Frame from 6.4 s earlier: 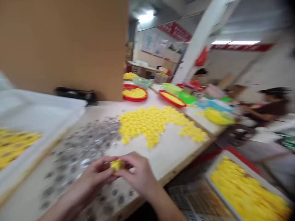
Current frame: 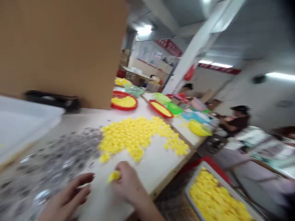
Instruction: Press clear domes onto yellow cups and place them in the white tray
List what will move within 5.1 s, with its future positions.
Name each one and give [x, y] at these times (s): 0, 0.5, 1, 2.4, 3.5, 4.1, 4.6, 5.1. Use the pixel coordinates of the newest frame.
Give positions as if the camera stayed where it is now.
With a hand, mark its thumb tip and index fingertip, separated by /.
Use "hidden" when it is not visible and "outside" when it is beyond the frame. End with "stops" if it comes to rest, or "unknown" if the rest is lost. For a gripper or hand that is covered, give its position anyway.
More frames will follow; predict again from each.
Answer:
yellow cup: [114, 177] [97, 176] [77, 175] [80, 188] [78, 183] [87, 178] outside hidden
clear printed dome: hidden hidden hidden [83, 186] [78, 186] [87, 181] outside hidden

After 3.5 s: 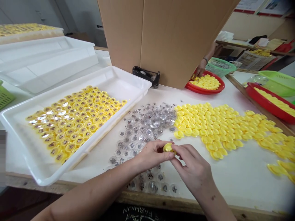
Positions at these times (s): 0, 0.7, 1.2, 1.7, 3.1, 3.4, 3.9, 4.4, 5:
yellow cup: [169, 147] [169, 146] [117, 89] hidden hidden hidden hidden hidden hidden
clear printed dome: [169, 150] [169, 148] [117, 90] hidden hidden hidden hidden hidden hidden
yellow cup: hidden hidden hidden hidden [161, 134] [167, 141] [167, 142] [169, 146] [170, 151]
clear printed dome: [171, 139] [171, 139] [171, 139] [171, 139] [171, 142] [175, 135] [169, 142] [172, 147] [173, 151]
left hand: [177, 154]/[179, 149] [171, 157]/[170, 150] [120, 87]/[118, 86] unknown

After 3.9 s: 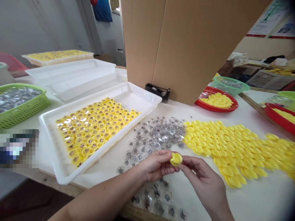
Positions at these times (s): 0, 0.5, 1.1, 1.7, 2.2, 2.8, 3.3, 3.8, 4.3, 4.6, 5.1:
yellow cup: [176, 159] [178, 163] [179, 169] [180, 173] [180, 177] [183, 169] [180, 167] [181, 167] [182, 168] [182, 169] [183, 172]
clear printed dome: [177, 159] [181, 164] [182, 169] [183, 174] [183, 178] [184, 173] [181, 170] [183, 169] [184, 169] [183, 170] [185, 175]
left hand: [174, 155]/[179, 156] [177, 159]/[181, 158] [178, 163]/[183, 164] [181, 165]/[184, 174] [182, 168]/[183, 176] [187, 175]/[186, 174] [181, 173]/[181, 172] [179, 160]/[181, 168] [183, 165]/[185, 167] [182, 165]/[185, 163] [184, 174]/[186, 164]
right hand: [184, 167]/[183, 161] [182, 169]/[179, 158] [184, 176]/[180, 163] [185, 180]/[181, 170] [185, 181]/[181, 175] [186, 177]/[189, 165] [184, 174]/[183, 170] [186, 169]/[183, 166] [186, 172]/[184, 169] [186, 172]/[183, 168] [183, 180]/[183, 172]

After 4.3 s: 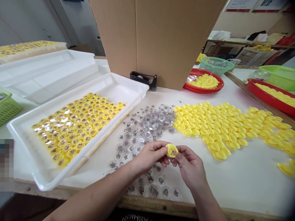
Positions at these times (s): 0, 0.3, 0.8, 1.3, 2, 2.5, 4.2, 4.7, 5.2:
yellow cup: [171, 150] [171, 151] [171, 155] [169, 151] [168, 150] [170, 152] [170, 151] [115, 96] hidden
clear printed dome: [173, 152] [173, 153] [174, 157] [175, 152] [170, 150] [173, 152] [170, 154] [115, 96] hidden
left hand: [171, 148]/[174, 149] [170, 148]/[174, 146] [172, 156]/[175, 147] [167, 150]/[172, 145] [166, 147]/[173, 145] [169, 149]/[173, 147] [171, 156]/[170, 150] [117, 92]/[115, 92] [118, 100]/[117, 100]
right hand: [176, 153]/[174, 151] [175, 154]/[173, 151] [172, 161]/[172, 154] [175, 157]/[174, 147] [184, 159]/[173, 148] [175, 157]/[173, 149] [174, 157]/[173, 148] unknown

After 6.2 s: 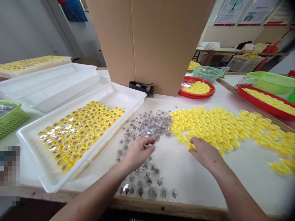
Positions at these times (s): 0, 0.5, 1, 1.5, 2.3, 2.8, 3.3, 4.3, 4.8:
yellow cup: [192, 147] [156, 147] [151, 141] [150, 140] [158, 153] [159, 153] [158, 153] [160, 153] [111, 101]
clear printed dome: hidden hidden [160, 137] [164, 143] [161, 152] [162, 153] [160, 154] [160, 155] [111, 102]
left hand: [154, 147]/[157, 142] [153, 143]/[157, 142] [148, 138]/[151, 135] [147, 137]/[150, 136] [156, 147]/[161, 149] [158, 150]/[161, 147] [159, 152]/[162, 148] [161, 159]/[162, 155] [115, 100]/[113, 99]
right hand: [194, 149]/[192, 145] [162, 141]/[163, 139] [160, 140]/[157, 133] [166, 148]/[164, 142] [165, 155]/[159, 150] [163, 158]/[158, 149] [163, 157]/[157, 149] [163, 158]/[162, 154] unknown

